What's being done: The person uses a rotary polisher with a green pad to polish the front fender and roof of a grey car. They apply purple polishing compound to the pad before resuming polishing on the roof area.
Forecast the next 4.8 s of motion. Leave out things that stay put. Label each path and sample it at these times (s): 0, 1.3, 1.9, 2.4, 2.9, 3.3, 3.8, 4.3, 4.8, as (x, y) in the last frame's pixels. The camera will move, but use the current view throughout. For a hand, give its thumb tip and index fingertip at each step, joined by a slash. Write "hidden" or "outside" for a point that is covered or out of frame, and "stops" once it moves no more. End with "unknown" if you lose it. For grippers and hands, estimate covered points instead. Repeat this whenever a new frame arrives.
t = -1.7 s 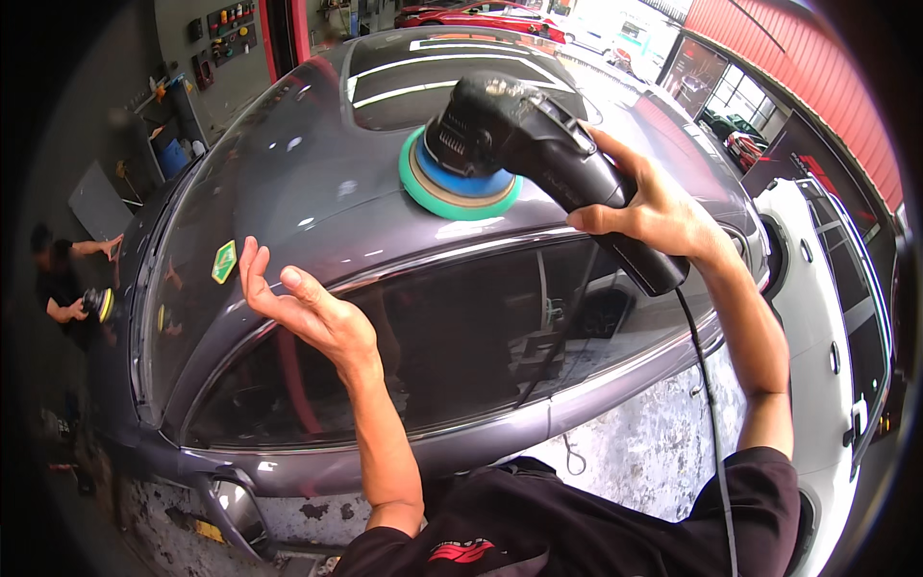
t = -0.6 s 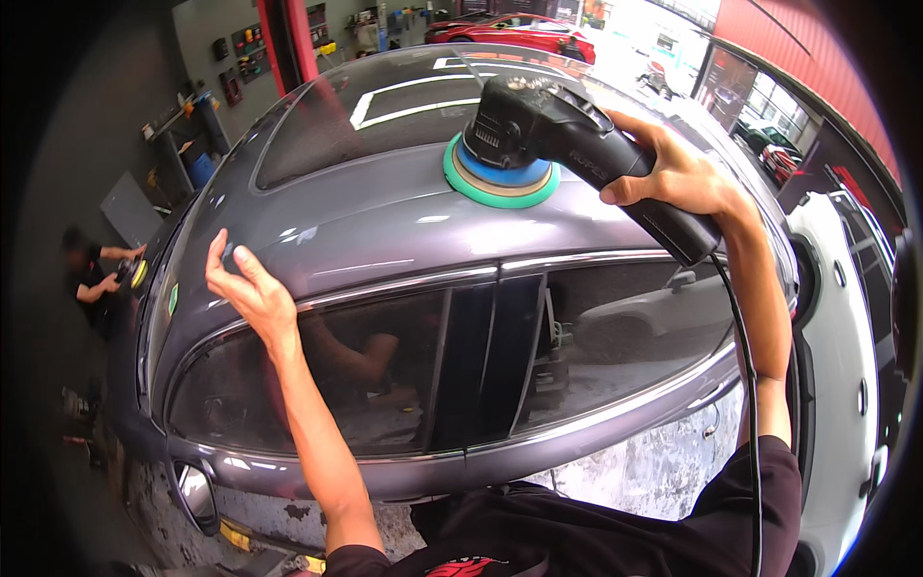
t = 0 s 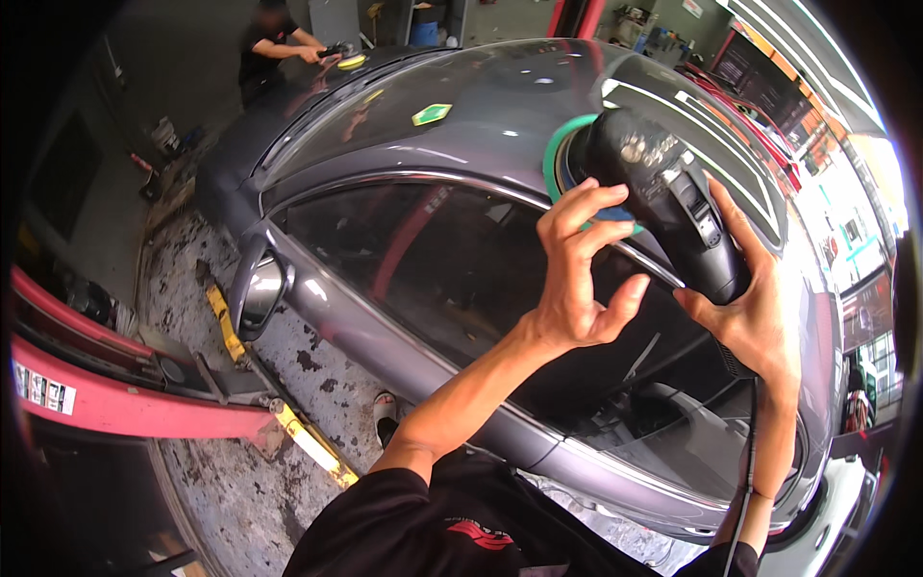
black polisher with green pad: (663, 199) (405, 159) (407, 205) (302, 189) (265, 210) (258, 211) (298, 185) (386, 187) (312, 197)
left hand: (634, 267)/(606, 198) (327, 149)/(373, 112) (388, 141)/(397, 107) (284, 166)/(288, 149) (243, 193)/(251, 182) (243, 182)/(255, 173) (295, 131)/(314, 120) (376, 127)/(385, 102) (288, 177)/(294, 155)
right hand: (686, 289)/(705, 172) (369, 190)/(428, 200) (389, 190)/(437, 196) (280, 201)/(329, 189) (244, 213)/(280, 194) (234, 202)/(271, 187) (275, 184)/(328, 163) (376, 218)/(448, 187) (313, 243)/(344, 204)

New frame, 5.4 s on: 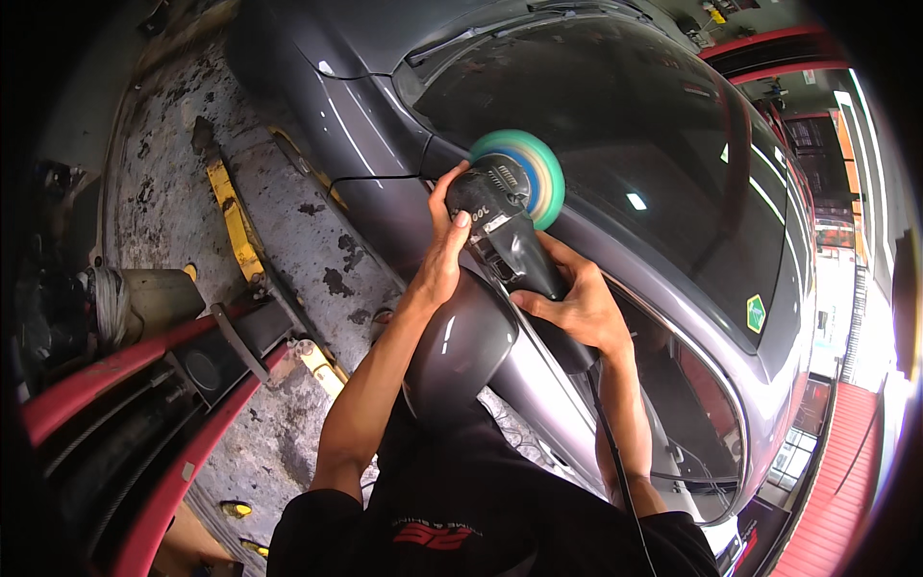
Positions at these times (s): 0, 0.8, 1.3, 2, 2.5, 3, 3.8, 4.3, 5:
black polisher with green pad: (516, 245) (458, 225) (469, 235) (472, 237) (448, 218) (447, 212) (486, 221) (548, 264) (686, 372)
left hand: (459, 210)/(457, 168) (391, 206)/(393, 173) (398, 203)/(404, 172) (406, 206)/(407, 174) (376, 187)/(382, 167) (375, 168)/(382, 152) (433, 126)/(438, 124) (512, 147)/(512, 144) (722, 270)/(705, 250)
right hand: (516, 303)/(528, 235) (465, 270)/(480, 215) (477, 281)/(494, 223) (491, 301)/(507, 248) (491, 294)/(501, 230) (485, 279)/(505, 228) (527, 284)/(532, 243) (579, 341)/(584, 293) (677, 451)/(686, 396)

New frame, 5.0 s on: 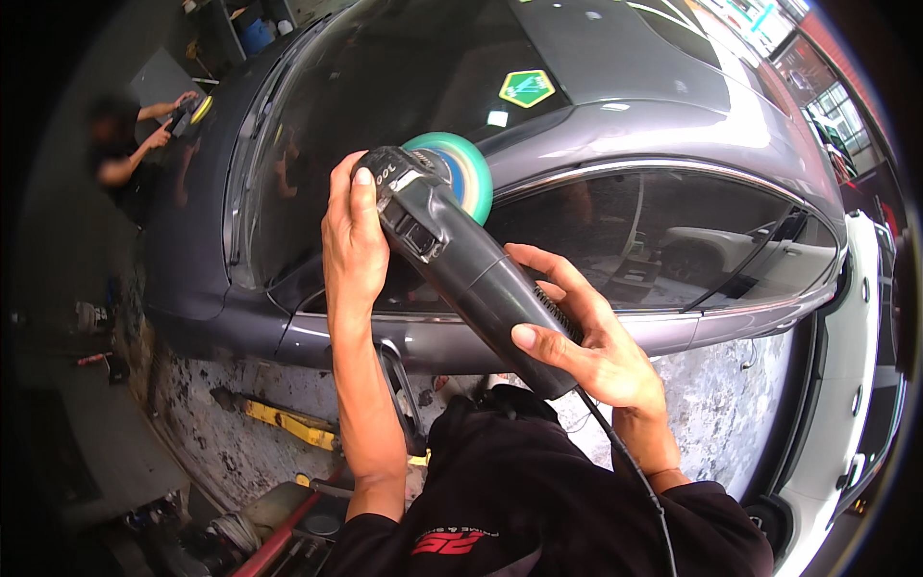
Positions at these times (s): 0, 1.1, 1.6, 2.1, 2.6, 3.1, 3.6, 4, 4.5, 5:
black polisher with green pad: (454, 252) (530, 235) (609, 211) (513, 237) (456, 263) (399, 277) (356, 291) (323, 300) (292, 309) (297, 321)
left hand: (357, 166)/(374, 155) (428, 125)/(434, 119) (539, 88)/(512, 84) (446, 144)/(432, 127) (391, 179)/(388, 159) (330, 205)/(335, 185) (297, 236)/(302, 218) (269, 258)/(278, 244) (246, 282)/(258, 270) (250, 314)/(260, 299)
right hand: (512, 335)/(510, 256) (598, 321)/(580, 238) (671, 300)/(648, 221) (569, 346)/(575, 259) (499, 363)/(528, 279) (438, 358)/(473, 279) (387, 354)/(422, 282) (340, 345)/(368, 285) (301, 337)/(320, 296) (327, 362)/(327, 306)

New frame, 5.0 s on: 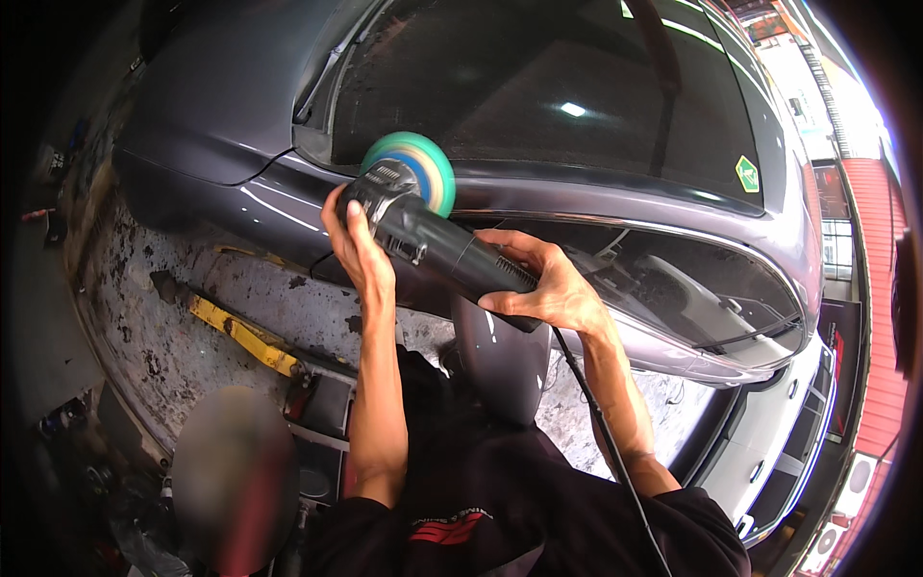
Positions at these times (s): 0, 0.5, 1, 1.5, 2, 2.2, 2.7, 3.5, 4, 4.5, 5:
black polisher with green pad: (430, 238) (447, 251) (480, 250) (433, 244) (461, 243) (480, 243) (536, 252) (611, 257) (450, 255) (443, 256) (487, 258)
left hand: (345, 202)/(347, 184) (363, 241)/(361, 215) (413, 241)/(393, 210) (347, 219)/(347, 204) (378, 193)/(376, 182) (398, 193)/(394, 180) (471, 190)/(451, 171) (624, 252)/(584, 194) (378, 241)/(364, 214) (362, 244)/(353, 219) (400, 236)/(385, 208)
right hand: (485, 309)/(480, 236) (526, 313)/(511, 243) (565, 319)/(551, 250) (500, 306)/(497, 240) (527, 311)/(526, 250) (547, 315)/(544, 256) (597, 331)/(587, 271) (657, 358)/(648, 300) (527, 317)/(516, 250) (516, 309)/(507, 245) (551, 317)/(545, 251)

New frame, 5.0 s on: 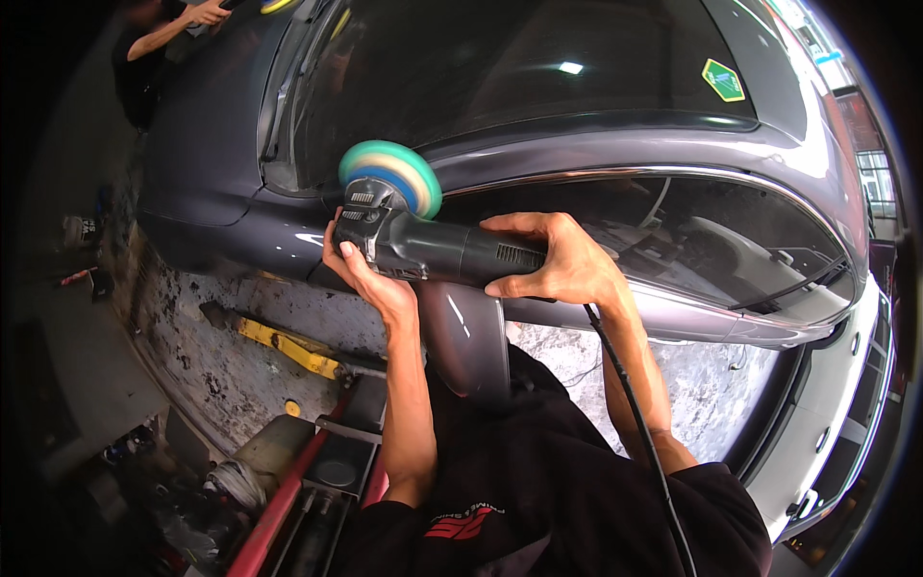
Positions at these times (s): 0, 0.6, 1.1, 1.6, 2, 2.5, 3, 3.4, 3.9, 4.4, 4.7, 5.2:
black polisher with green pad: (425, 245) (474, 240) (520, 236) (559, 233) (582, 230) (613, 227) (642, 224) (669, 225) (693, 231) (718, 234) (750, 245) (706, 238)
left hand: (338, 243)/(335, 219) (392, 226)/(374, 196) (439, 210)/(415, 175) (491, 202)/(461, 159) (525, 191)/(495, 143) (572, 176)/(549, 126) (618, 174)/(603, 119) (665, 175)/(653, 122) (702, 183)/(693, 130) (746, 188)/(742, 143) (783, 229)/(790, 188) (732, 224)/(742, 182)
right hand: (497, 295)/(490, 225) (556, 305)/(548, 232) (595, 309)/(584, 237) (620, 313)/(610, 241) (634, 313)/(625, 245) (638, 318)/(635, 248) (656, 320)/(655, 248) (671, 320)/(669, 254) (685, 320)/(682, 260) (697, 325)/(694, 269) (722, 337)/(708, 287) (694, 345)/(692, 289)

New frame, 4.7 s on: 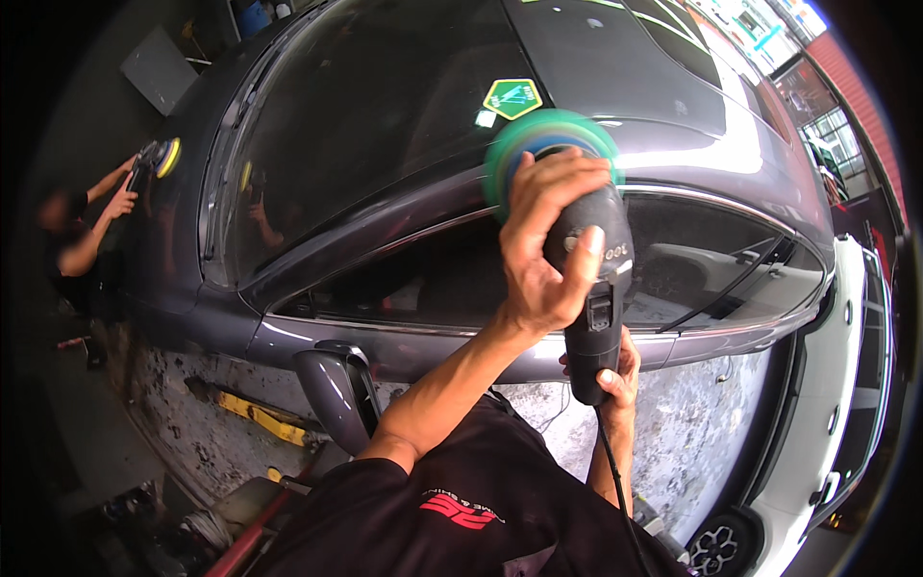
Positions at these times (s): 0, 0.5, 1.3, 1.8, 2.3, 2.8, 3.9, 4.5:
black polisher with green pad: (594, 267) (519, 277) (643, 204) (706, 220) (757, 235) (794, 244) (721, 217) (663, 234)
left hand: (598, 238)/(603, 180) (487, 262)/(514, 204) (585, 52)/(619, 60) (682, 75)/(692, 79) (747, 96)/(751, 110) (810, 148)/(801, 146) (765, 251)/(758, 258) (692, 254)/(695, 223)
right hand: (596, 376)/(589, 321) (550, 392)/(559, 329) (626, 401)/(655, 272) (673, 371)/(707, 265) (745, 350)/(753, 260) (797, 329)/(792, 264) (694, 353)/(706, 276) (645, 365)/(661, 271)

